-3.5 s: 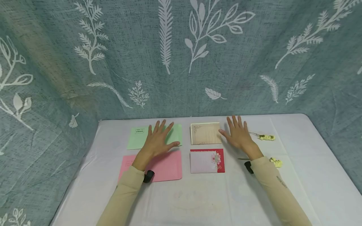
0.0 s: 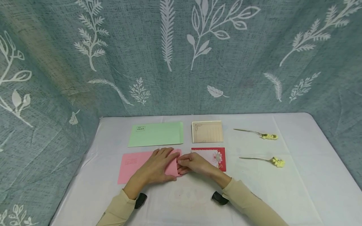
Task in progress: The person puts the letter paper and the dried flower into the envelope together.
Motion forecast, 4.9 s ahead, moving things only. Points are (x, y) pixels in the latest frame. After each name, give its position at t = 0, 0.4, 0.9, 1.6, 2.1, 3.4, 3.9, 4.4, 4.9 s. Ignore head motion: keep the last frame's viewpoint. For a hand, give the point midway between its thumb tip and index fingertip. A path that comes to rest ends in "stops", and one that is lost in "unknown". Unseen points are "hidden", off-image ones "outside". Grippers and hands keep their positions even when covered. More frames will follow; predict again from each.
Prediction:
red floral letter paper: (209, 159) (209, 159) (209, 159) (209, 159) (209, 159) (212, 158) (202, 157) (198, 160) (198, 160)
right hand: (170, 161) (171, 159) (182, 157) (215, 148) (218, 155) (218, 150) (209, 151) (206, 155) (204, 156)

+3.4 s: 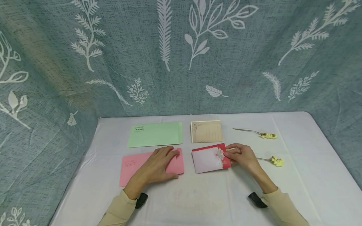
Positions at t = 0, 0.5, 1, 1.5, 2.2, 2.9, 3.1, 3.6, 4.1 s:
red floral letter paper: (211, 158) (201, 157) (197, 160) (197, 160) (196, 161) (195, 160) (194, 160) (189, 160) (183, 161)
right hand: (217, 150) (208, 151) (205, 155) (204, 156) (203, 157) (202, 155) (202, 155) (196, 155) (191, 157)

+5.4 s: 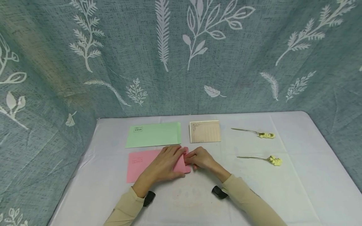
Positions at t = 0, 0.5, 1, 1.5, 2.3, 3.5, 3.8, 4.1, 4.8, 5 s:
yellow dried flower: (269, 159) (269, 159) (269, 159) (269, 159) (262, 157) (226, 157) (216, 158) (207, 159) (198, 157) (198, 154)
right hand: (177, 159) (179, 160) (204, 151) (249, 151) (252, 156) (221, 154) (212, 154) (203, 154) (195, 154) (194, 152)

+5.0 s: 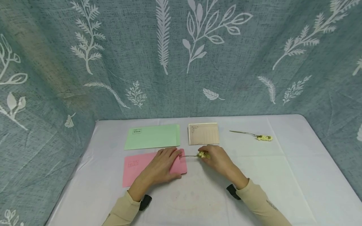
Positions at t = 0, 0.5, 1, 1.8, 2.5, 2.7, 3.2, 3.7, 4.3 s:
yellow dried flower: (197, 156) (195, 155) (189, 156) (183, 164) (181, 159) hidden hidden hidden hidden
left hand: (175, 162) (175, 162) (175, 162) (175, 162) (176, 163) (176, 163) (176, 163) (176, 166) (171, 143)
right hand: (193, 154) (190, 152) (183, 152) (183, 156) (175, 154) (175, 155) (175, 154) (182, 143) (176, 133)

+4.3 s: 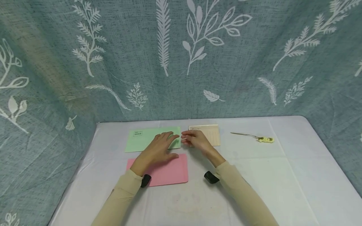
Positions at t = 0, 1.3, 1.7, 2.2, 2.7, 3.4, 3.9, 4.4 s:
beige lined letter paper: (204, 136) (204, 136) (204, 136) (204, 136) (204, 136) (204, 133) (204, 135) (196, 134)
right hand: (177, 135) (172, 133) (174, 133) (202, 128) (210, 132) (210, 128) (209, 129) (202, 131)

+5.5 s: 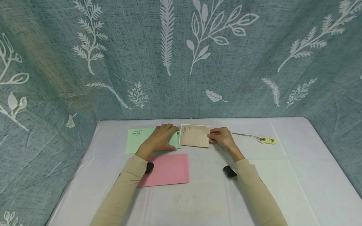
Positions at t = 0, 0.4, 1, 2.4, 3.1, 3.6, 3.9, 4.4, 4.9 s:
beige lined letter paper: (195, 136) (195, 137) (193, 136) (189, 137) (182, 138) (180, 138) (179, 134) hidden hidden
right hand: (201, 133) (201, 134) (199, 131) (194, 134) (184, 135) (177, 136) (173, 136) (172, 137) (197, 128)

